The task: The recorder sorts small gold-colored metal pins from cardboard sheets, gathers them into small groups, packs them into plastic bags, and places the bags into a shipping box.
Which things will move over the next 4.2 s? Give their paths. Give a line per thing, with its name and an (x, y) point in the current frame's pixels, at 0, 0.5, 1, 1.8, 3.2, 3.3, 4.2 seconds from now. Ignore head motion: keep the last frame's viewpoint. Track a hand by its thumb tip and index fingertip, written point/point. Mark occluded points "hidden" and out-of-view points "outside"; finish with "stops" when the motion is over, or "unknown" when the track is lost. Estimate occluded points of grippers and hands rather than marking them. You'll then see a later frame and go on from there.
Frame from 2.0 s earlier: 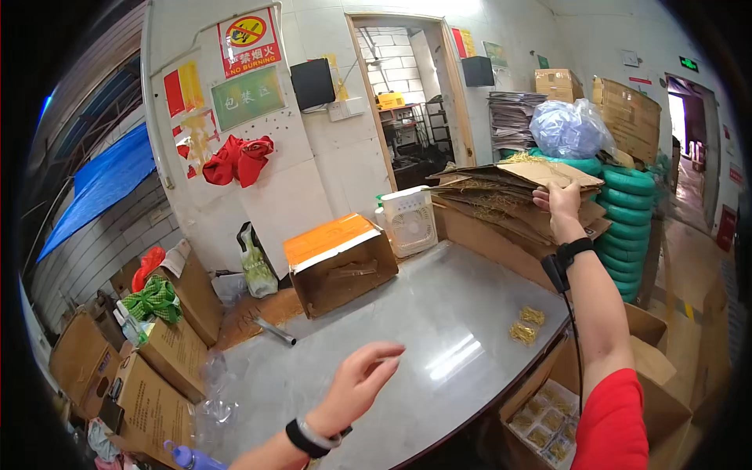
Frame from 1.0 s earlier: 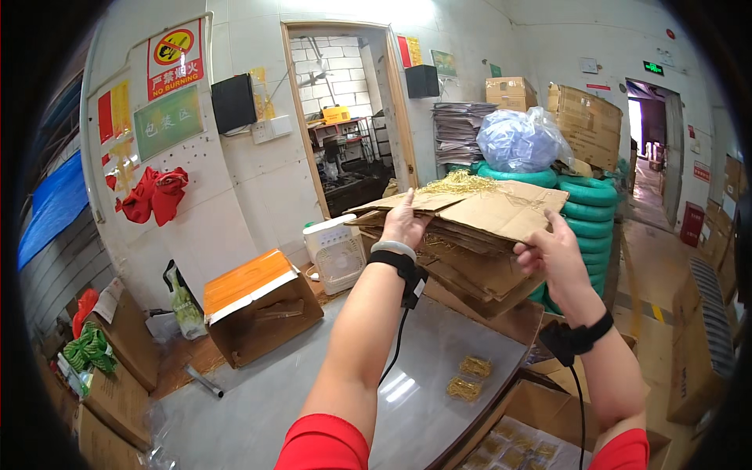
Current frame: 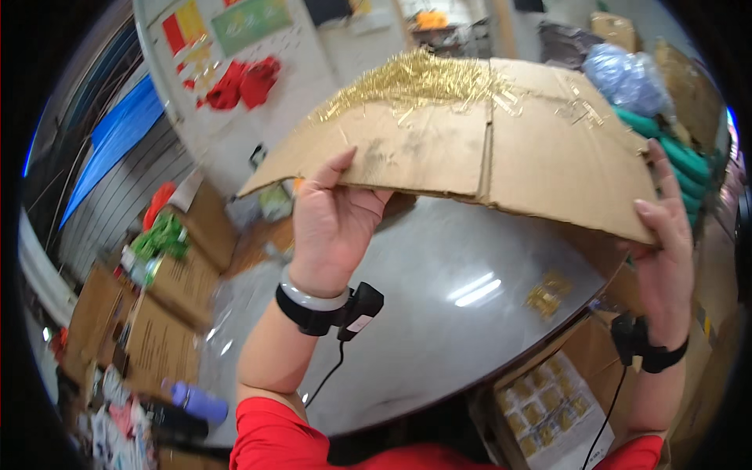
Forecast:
flat brown cardboard sheet: (458, 141) (348, 340) (312, 402) (722, 180) hidden hidden hidden
bunch of layered cardboard sheets: hidden hidden hidden (662, 225) (600, 117) (578, 109) (544, 97)
tangled clump of gold pins: (417, 82) (336, 299) (328, 292) stops
loose heap of gold pins: hidden hidden hidden (672, 193) (615, 108) (598, 102) (558, 90)
left hand: (341, 148)/(362, 133) (299, 357)/(313, 339) (265, 444)/(280, 413) outside/(341, 340) (449, 303)/(466, 296) (465, 243)/(480, 243) (504, 117)/(513, 118)
right hand: (644, 203)/(642, 142) (518, 333)/(506, 285) (514, 422)/(495, 395) unknown

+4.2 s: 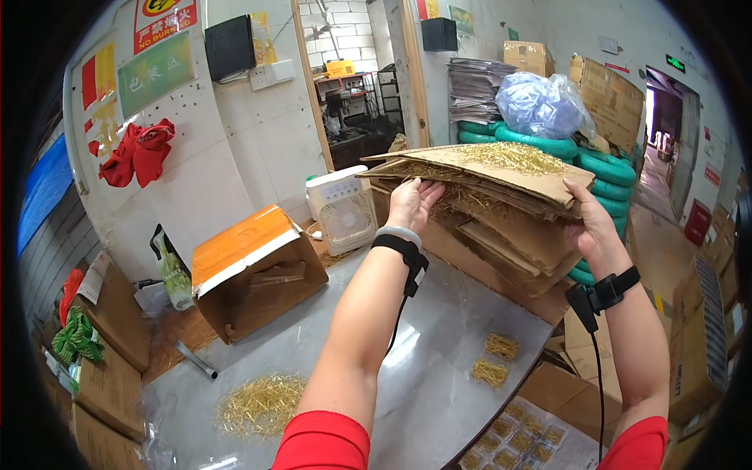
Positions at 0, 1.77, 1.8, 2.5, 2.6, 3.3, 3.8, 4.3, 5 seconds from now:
bunch of layered cardboard sheets: (491, 170) (409, 123) (397, 126) (185, 244) (181, 254) (206, 262) (218, 255) (215, 263) (215, 263)
tangled clump of gold pins: (263, 404) (263, 404) (263, 404) (263, 404) (263, 404) (263, 404) (263, 404) (263, 404) (246, 417)
loose heap of gold pins: (512, 157) (482, 99) (475, 99) (226, 199) (216, 209) (237, 229) (246, 222) stops
left hand: (416, 174)/(426, 173) (353, 139)/(362, 134) (344, 139)/(353, 134) (144, 291)/(158, 274) (148, 302)/(158, 285) (200, 290)/(209, 281) (213, 292)/(226, 288) (226, 363)/(236, 358) (245, 449)/(236, 428)
right hand: (566, 180)/(562, 178) (601, 159)/(588, 155) (599, 159)/(586, 155) (366, 198)/(355, 189) (343, 203)/(332, 194) (329, 190)/(317, 189) (342, 227)/(344, 222) (364, 219)/(361, 218) (293, 399)/(284, 359)

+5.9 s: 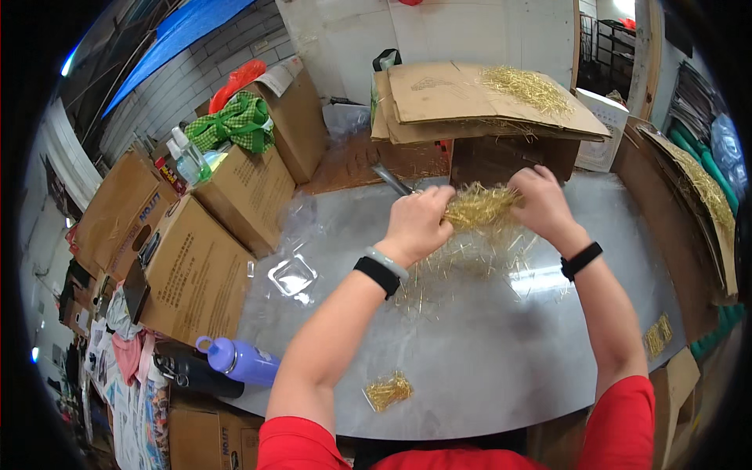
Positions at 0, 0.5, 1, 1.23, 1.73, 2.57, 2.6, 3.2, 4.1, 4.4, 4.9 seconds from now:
tangled clump of gold pins: (479, 211) (516, 170) (565, 157) (583, 168) (564, 194) (442, 238) (438, 242) (407, 187) (382, 115) (415, 150) (410, 165)
left hand: (442, 226)/(449, 200) (475, 190)/(480, 161) (534, 159)/(529, 128) (547, 188)/(534, 176) (511, 189)/(507, 173) (410, 246)/(412, 235) (410, 246)/(413, 232) (390, 236)/(393, 218) (354, 107)/(366, 107) (398, 158)/(397, 164) (392, 167)/(387, 166)
right hand: (517, 210)/(510, 193) (546, 180)/(538, 160) (580, 159)/(578, 143) (586, 182)/(582, 168) (574, 200)/(566, 183) (509, 228)/(497, 209) (511, 226)/(499, 205) (504, 212)/(491, 171) (491, 123)/(481, 109) (475, 159)/(459, 143) (470, 181)/(462, 158)

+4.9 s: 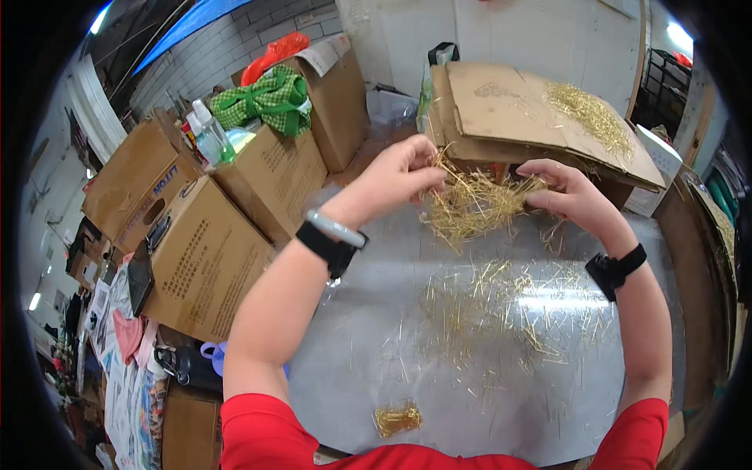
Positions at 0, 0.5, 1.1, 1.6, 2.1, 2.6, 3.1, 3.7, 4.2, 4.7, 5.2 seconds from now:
tangled clump of gold pins: (479, 202) (458, 194) (644, 230) (635, 234) (593, 241) (648, 250) (676, 262) (679, 260) (667, 258) (676, 251) (681, 241)
left hand: (446, 184)/(440, 179) (436, 157)/(436, 154) (472, 337)/(498, 298) (407, 348)/(424, 322) (391, 375)/(400, 355) (329, 384)/(339, 374) (294, 391)/(301, 383) (290, 403)/(297, 393) (287, 395)/(292, 388) (293, 397)/(300, 389) (295, 399)/(302, 390)
right hand: (527, 214)/(520, 183) (538, 216)/(514, 216) (676, 230)/(657, 216) (656, 238)/(657, 229) (626, 238)/(627, 227) (663, 252)/(662, 245) (682, 260)/(678, 257) (698, 261)/(689, 249) (679, 248)/(677, 245) (686, 241)/(687, 236) (694, 231)/(693, 225)

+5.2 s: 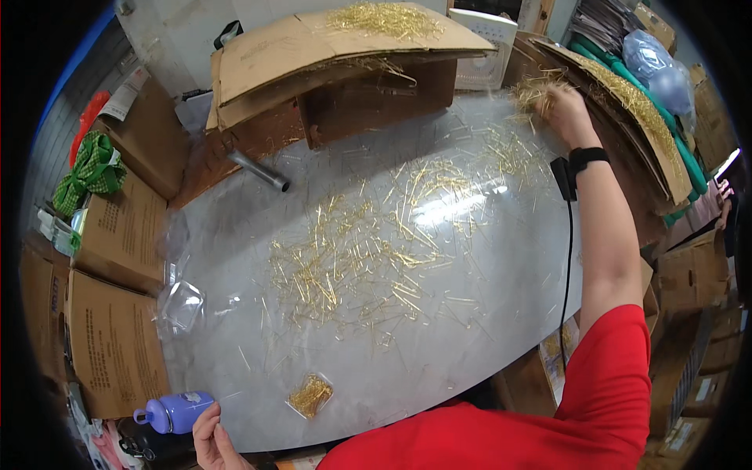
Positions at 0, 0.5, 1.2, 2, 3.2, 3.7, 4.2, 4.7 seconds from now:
tangled clump of gold pins: (537, 94) (515, 95) (546, 102) (360, 263) stops
small group of gold pins: hidden hidden hidden hidden (381, 357) (385, 359) (391, 376) (391, 374)
left hand: (216, 426)/(216, 414) (230, 439)/(229, 429) (228, 451)/(225, 439) (320, 439)/(309, 430) (378, 405)/(351, 383) (380, 401)/(347, 382) (380, 414)/(347, 388) (381, 415)/(348, 386)
right hand: (550, 79)/(546, 75) (519, 68)/(514, 70) (537, 81)/(533, 73) (531, 123)/(524, 126) (423, 377)/(415, 357) (399, 377)/(383, 368) (421, 400)/(411, 374) (407, 384)/(411, 363)

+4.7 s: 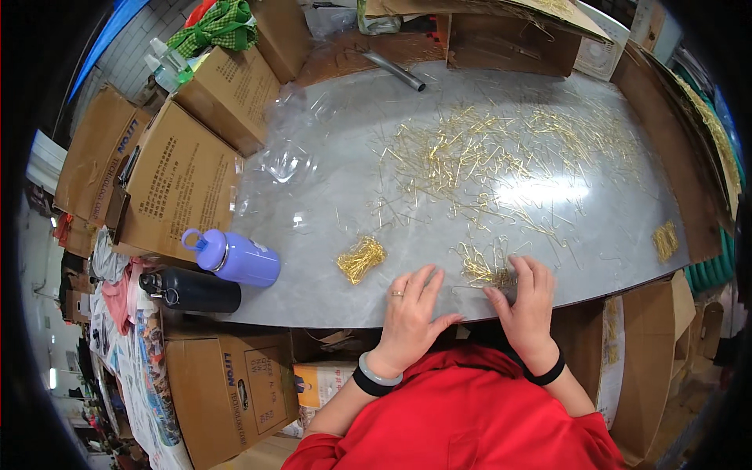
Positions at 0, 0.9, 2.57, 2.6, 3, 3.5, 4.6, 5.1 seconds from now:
small group of gold pins: (485, 269) (472, 289) (475, 286) (473, 286) (475, 286) (474, 289) (479, 300) (480, 302)
small group of gold pins: hidden hidden hidden hidden hidden (549, 236) (520, 246) (514, 256)
left hand: (456, 317)/(439, 270) (460, 305)/(464, 265) (468, 307)/(470, 271) (466, 306)/(468, 273) (464, 301)/(464, 266) (462, 304)/(467, 272) (465, 311)/(477, 285) (468, 315)/(476, 289)
right hand: (495, 286)/(510, 259) (479, 305)/(480, 257) (502, 298)/(499, 265) (501, 295)/(500, 262) (491, 310)/(491, 257) (554, 258)/(585, 224) (508, 268)/(529, 237) (505, 276)/(515, 249)

